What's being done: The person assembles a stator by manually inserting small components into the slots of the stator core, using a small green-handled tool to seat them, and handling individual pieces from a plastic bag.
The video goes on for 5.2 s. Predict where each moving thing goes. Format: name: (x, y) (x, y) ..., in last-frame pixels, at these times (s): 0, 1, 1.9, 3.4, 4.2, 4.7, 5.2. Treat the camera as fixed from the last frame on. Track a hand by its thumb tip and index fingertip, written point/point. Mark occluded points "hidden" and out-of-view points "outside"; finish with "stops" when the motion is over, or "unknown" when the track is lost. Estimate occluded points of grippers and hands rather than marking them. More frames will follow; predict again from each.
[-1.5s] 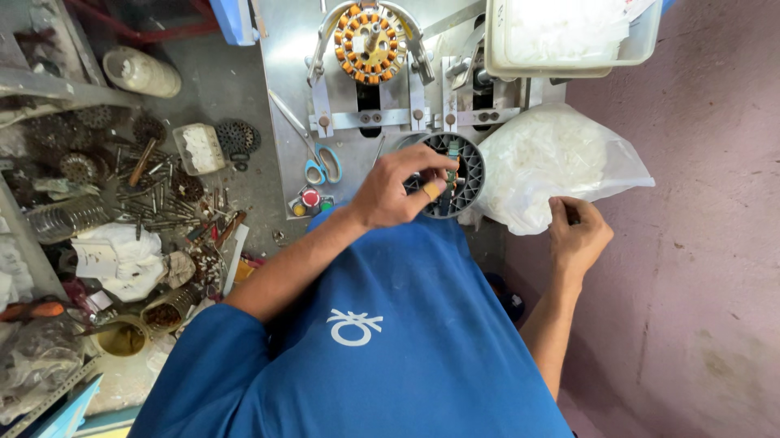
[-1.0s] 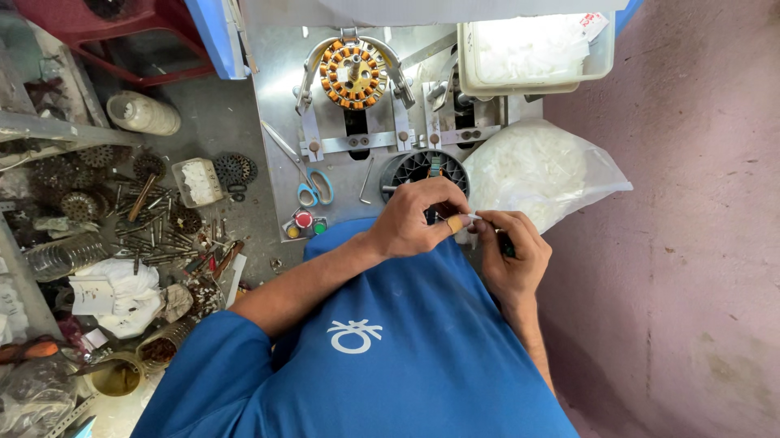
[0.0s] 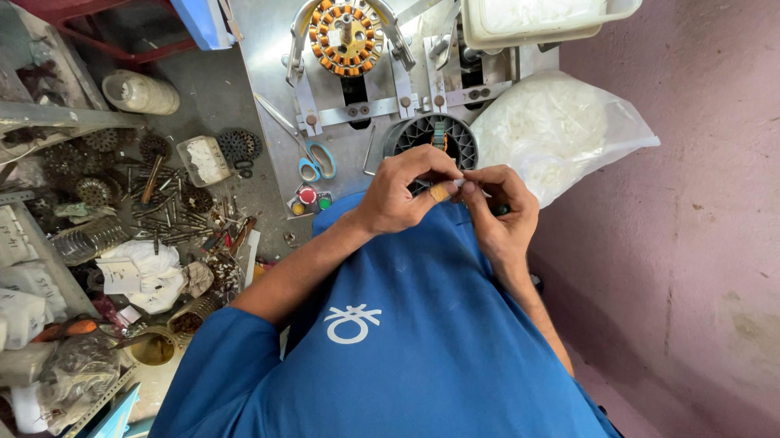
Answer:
green stator core with copper windings: (439, 141) (445, 166) (444, 166) (443, 169) (442, 165) (440, 160) (447, 159)
green-handled screwdriver: (500, 209) (485, 192) hidden (490, 175) (490, 169) (512, 164) (491, 192)
small white insulation piece: (459, 184) (456, 166) hidden hidden hidden hidden hidden
left hand: (455, 185)/(453, 173) (435, 171)/(459, 144) (440, 167)/(453, 150) (440, 178)/(455, 145) (434, 165)/(449, 140) (453, 200)/(458, 112) (429, 164)/(459, 126)
right hand: (466, 183)/(468, 178) (459, 172)/(464, 166) (456, 172)/(455, 161) (454, 169)/(462, 157) (462, 171)/(470, 148) (533, 159)/(543, 153) (467, 185)/(518, 189)

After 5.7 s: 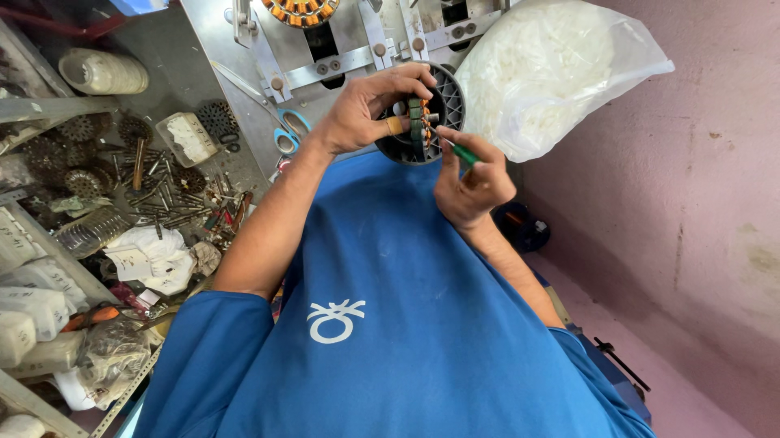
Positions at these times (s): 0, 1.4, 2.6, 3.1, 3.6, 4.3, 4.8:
green stator core with copper windings: (418, 123) (420, 120) (430, 128) (456, 134) (473, 129) stops
green-handled screwdriver: (458, 150) (562, 129) (575, 170) hidden hidden hidden hidden
small white insulation piece: hidden hidden hidden hidden (486, 140) (476, 143) (462, 145)
left hand: (411, 131)/(426, 97) (410, 118)/(428, 86) (412, 119)/(437, 88) (426, 105)/(445, 81) (478, 140)/(482, 130) (466, 142)/(469, 135) (453, 146)/(456, 136)
right hand: (444, 141)/(481, 160) (559, 101)/(555, 92) (533, 119)/(537, 107) (560, 117)/(563, 111) (490, 149)/(496, 137) (477, 145)/(484, 136) (464, 154)/(473, 138)

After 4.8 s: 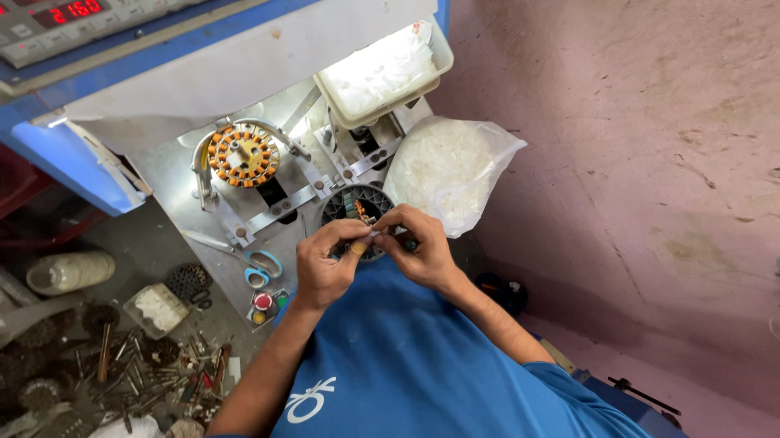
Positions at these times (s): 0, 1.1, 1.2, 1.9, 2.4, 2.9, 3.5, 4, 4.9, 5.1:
green stator core with copper windings: (356, 214) (347, 223) (345, 223) (344, 225) (347, 229) (347, 232) (347, 232) (347, 231) (355, 222) (358, 224)
green-handled screwdriver: hidden (398, 240) (396, 240) (400, 223) (403, 211) (397, 211) (396, 210) (392, 217) (411, 230) (402, 238)
left hand: (367, 236)/(365, 229) (343, 231)/(355, 197) (343, 231)/(355, 198) (355, 227)/(355, 209) (358, 233)/(355, 207) (357, 234)/(353, 208) (360, 242)/(353, 207) (355, 241)/(351, 207) (348, 233)/(355, 196) (353, 234)/(360, 199)
right hand: (378, 239)/(378, 226) (369, 227)/(370, 221) (370, 226)/(371, 222) (371, 228)/(363, 222) (372, 228)/(370, 219) (372, 225)/(371, 216) (370, 229)/(372, 217) (371, 226)/(368, 207) (393, 232)/(429, 215) (386, 236)/(415, 231)

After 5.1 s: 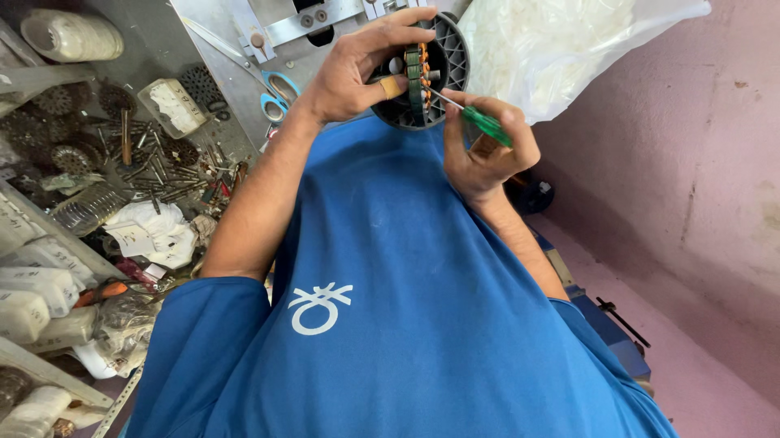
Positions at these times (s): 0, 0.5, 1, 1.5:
green-handled screwdriver: (473, 117) (457, 78) (481, 48) (596, 79)
left hand: (401, 89)/(428, 36) (410, 89)/(426, 46) (413, 80)/(426, 46) (404, 74)/(422, 36)
right hand: (449, 107)/(500, 116) (443, 79)/(473, 71) (454, 51)/(493, 30) (552, 51)/(600, 37)

